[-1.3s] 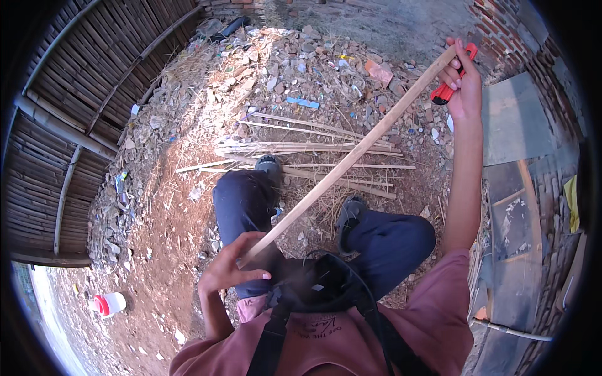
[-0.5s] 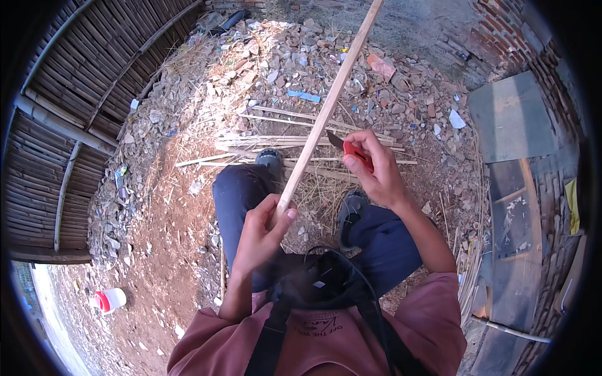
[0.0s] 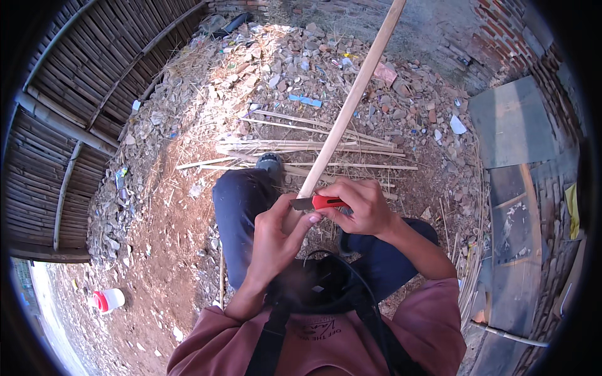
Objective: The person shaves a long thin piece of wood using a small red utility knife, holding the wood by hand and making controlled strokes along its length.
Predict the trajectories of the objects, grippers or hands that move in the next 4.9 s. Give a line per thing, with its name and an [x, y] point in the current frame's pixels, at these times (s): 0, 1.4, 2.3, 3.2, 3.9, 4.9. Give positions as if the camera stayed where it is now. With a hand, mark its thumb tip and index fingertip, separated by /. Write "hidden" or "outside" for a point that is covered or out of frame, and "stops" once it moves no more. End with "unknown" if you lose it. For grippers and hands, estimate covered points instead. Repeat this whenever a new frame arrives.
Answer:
long thin wooden strip: [342, 122] [331, 124] [326, 123] [330, 120] [343, 139] [332, 126]
red utility knife: [325, 202] [323, 198] [324, 195] [321, 192] [384, 137] [325, 194]
left hand: [315, 216]/[306, 203] [313, 209]/[306, 202] [316, 206]/[305, 203] [316, 199]/[306, 193] [315, 215]/[298, 228] [316, 208]/[302, 208]
right hand: [318, 213]/[322, 194] [319, 207]/[318, 190] [319, 204]/[319, 186] [314, 203]/[318, 182] [373, 134]/[379, 120] [317, 204]/[318, 185]

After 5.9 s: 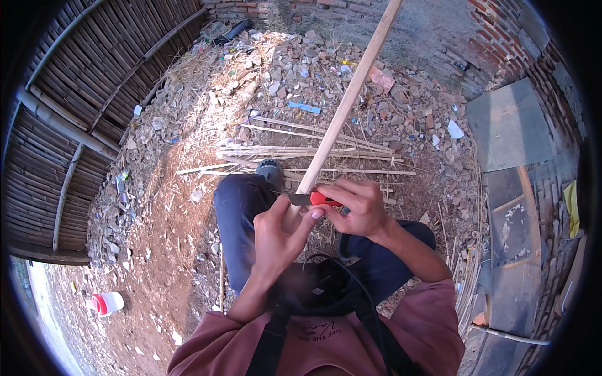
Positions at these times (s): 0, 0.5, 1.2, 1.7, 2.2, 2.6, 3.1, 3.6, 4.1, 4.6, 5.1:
long thin wooden strip: [334, 132] [339, 132] [335, 133] [338, 139] [341, 139] [341, 149] [340, 159] [330, 159] [320, 157] [289, 129] [332, 128]
red utility knife: [323, 198] [324, 201] [322, 197] [325, 194] [328, 191] [383, 141] [399, 122] [415, 70] [420, 36] [423, 74] [361, 156]
left hand: [317, 208]/[297, 214] [317, 211]/[309, 198] [314, 206]/[306, 200] [314, 203]/[305, 199] [319, 200]/[298, 209] [319, 212]/[295, 224] [302, 228]/[283, 239] [287, 241]/[272, 247] [277, 240]/[262, 255] [264, 223]/[256, 237] [288, 219]/[291, 234]
right hand: [319, 204]/[319, 187] [317, 211]/[320, 193] [317, 207]/[319, 190] [315, 204]/[320, 186] [317, 199]/[325, 181] [354, 154]/[360, 140] [386, 120]/[391, 114] [406, 66]/[407, 64] [412, 33]/[414, 38] [408, 72]/[414, 72] [334, 159]/[328, 141]

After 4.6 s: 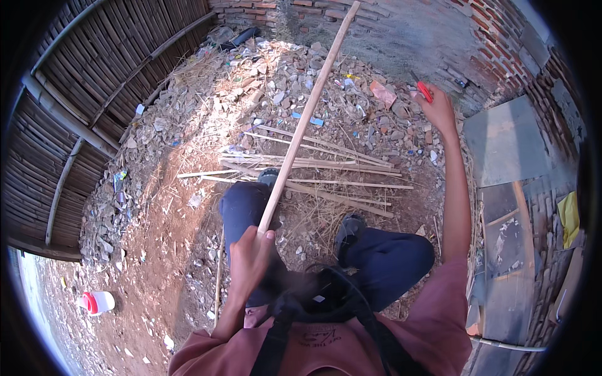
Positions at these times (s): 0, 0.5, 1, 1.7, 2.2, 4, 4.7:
long thin wooden strip: [296, 141] [340, 142] [354, 159] [333, 146] [335, 148] [337, 177] [340, 160]
red utility knife: [424, 91] [367, 170] [379, 165] [325, 214] [324, 213] [370, 169] [325, 230]
left hand: [269, 232]/[260, 246] [294, 229]/[296, 243] [317, 237]/[310, 239] [317, 226]/[310, 221] [316, 224]/[309, 214] [292, 242]/[288, 250] [315, 240]/[306, 237]
right hand: [410, 89]/[416, 89] [341, 171]/[335, 154] [357, 168]/[353, 155] [318, 223]/[323, 206] [317, 222]/[324, 205] [363, 174]/[366, 173] [315, 239]/[323, 225]

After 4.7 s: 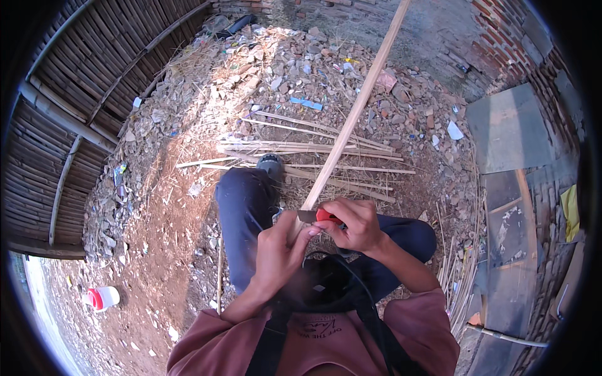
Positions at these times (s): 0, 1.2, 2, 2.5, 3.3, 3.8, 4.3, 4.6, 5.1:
long thin wooden strip: [340, 143] [352, 148] [343, 147] [353, 148] [357, 146] [353, 146] [355, 161] [368, 160] [373, 161]
red utility knife: [325, 215] [332, 213] [330, 216] [331, 215] [334, 209] [338, 202] [378, 165] [377, 175] [382, 178]
left hand: [315, 226]/[305, 222] [320, 222]/[306, 225] [322, 225]/[310, 212] [320, 223]/[310, 222] [320, 218]/[301, 227] [316, 221]/[296, 231] [306, 237]/[294, 241] [296, 233]/[293, 243] [292, 240]/[289, 254]
right hand: [314, 224]/[323, 210] [320, 219]/[328, 207] [318, 225]/[326, 209] [318, 224]/[328, 209] [322, 214]/[333, 203] [330, 203]/[340, 193] [366, 168]/[374, 159] [360, 180]/[371, 169] [365, 180]/[377, 171]

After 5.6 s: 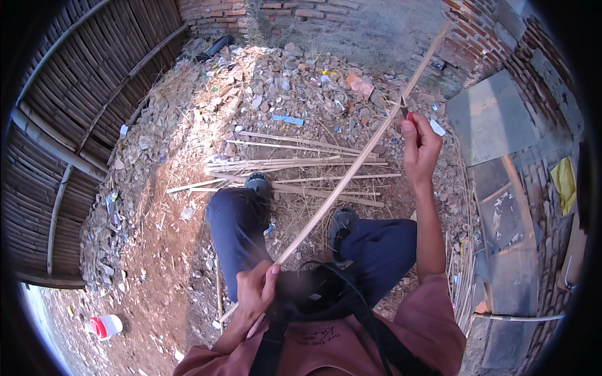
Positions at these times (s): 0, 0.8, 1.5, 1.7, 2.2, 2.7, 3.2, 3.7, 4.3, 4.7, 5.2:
long thin wooden strip: [351, 173] [339, 173] [347, 156] [345, 154] [333, 152] [336, 150] [323, 149] [328, 150] [333, 152] [328, 155] [325, 155]
red utility knife: [409, 118] [386, 141] [379, 156] [344, 190] [325, 204] [335, 196] [321, 196] [329, 193] [337, 182] [334, 184] [332, 185]
left hand: [274, 264]/[272, 275] [273, 259]/[261, 257] [306, 219]/[305, 212] [308, 215]/[306, 207] [309, 217]/[305, 204] [307, 213]/[302, 201] [302, 208]/[301, 197] [303, 208]/[308, 196] [302, 214]/[306, 201] [298, 220]/[302, 208] [294, 222]/[298, 210]
right hand: [400, 122]/[400, 119] [374, 130]/[359, 131] [376, 159]/[367, 141] [332, 195]/[341, 177] [315, 212]/[323, 196] [319, 204]/[329, 188] [317, 204]/[321, 194] [321, 204]/[325, 196] [328, 195]/[334, 186] [327, 195]/[332, 188] [325, 194]/[328, 190]

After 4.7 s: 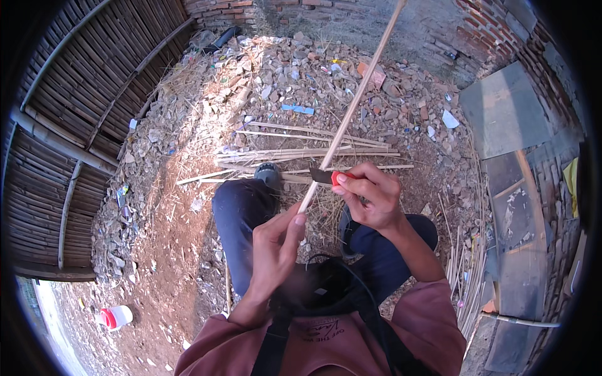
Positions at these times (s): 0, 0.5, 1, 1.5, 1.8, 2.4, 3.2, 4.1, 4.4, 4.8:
long thin wooden strip: [334, 147] [331, 147] [327, 148] [323, 158] [343, 170] [330, 160] [335, 150] [330, 151] stops
red utility knife: [340, 178] [337, 178] [334, 179] [342, 160] [411, 106] [341, 192] [325, 212] [323, 211] [322, 211] [320, 207]
left hand: [302, 214]/[307, 201] [297, 216]/[303, 204] [293, 221]/[296, 205] [290, 227]/[297, 215] [292, 254]/[298, 245] [297, 234]/[295, 230] [311, 226]/[305, 213] [310, 221]/[310, 215] [312, 220]/[313, 222] [307, 217]/[306, 222]
right hand: [332, 189]/[337, 181] [331, 187]/[334, 183] [328, 188]/[328, 186] [344, 162]/[346, 155] [409, 110]/[412, 108] [328, 201]/[333, 189] [317, 219]/[318, 205] [316, 220]/[318, 202] [315, 221]/[317, 202] [313, 217]/[318, 201]

